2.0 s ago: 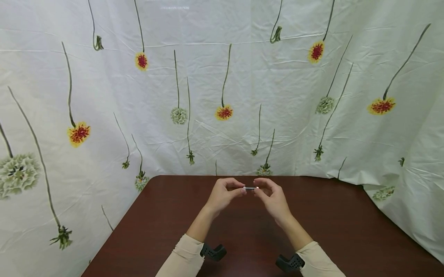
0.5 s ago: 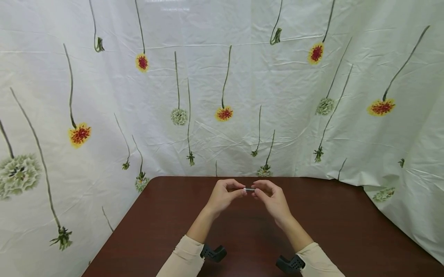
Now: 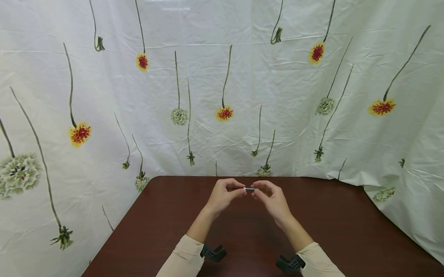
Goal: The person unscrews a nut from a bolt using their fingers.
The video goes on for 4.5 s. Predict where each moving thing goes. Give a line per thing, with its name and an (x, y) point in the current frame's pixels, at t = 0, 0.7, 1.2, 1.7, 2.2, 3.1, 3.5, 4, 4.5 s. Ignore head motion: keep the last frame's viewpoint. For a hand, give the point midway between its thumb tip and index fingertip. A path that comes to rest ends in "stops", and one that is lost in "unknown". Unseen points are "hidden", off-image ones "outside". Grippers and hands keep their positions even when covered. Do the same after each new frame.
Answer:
silver metal bolt: (250, 189) (250, 189) (249, 189) (249, 189) (250, 189) (250, 189) (248, 189) (246, 201) (246, 211)
small metal nut: (255, 189) (256, 189) (255, 189) (256, 189) (256, 189) (256, 189) (257, 189) (259, 197) (262, 211)
left hand: (237, 189) (237, 189) (236, 188) (236, 189) (237, 189) (237, 189) (235, 190) (233, 201) (232, 212)
right hand: (245, 187) (245, 186) (245, 186) (245, 186) (246, 186) (245, 187) (247, 188) (249, 196) (251, 210)

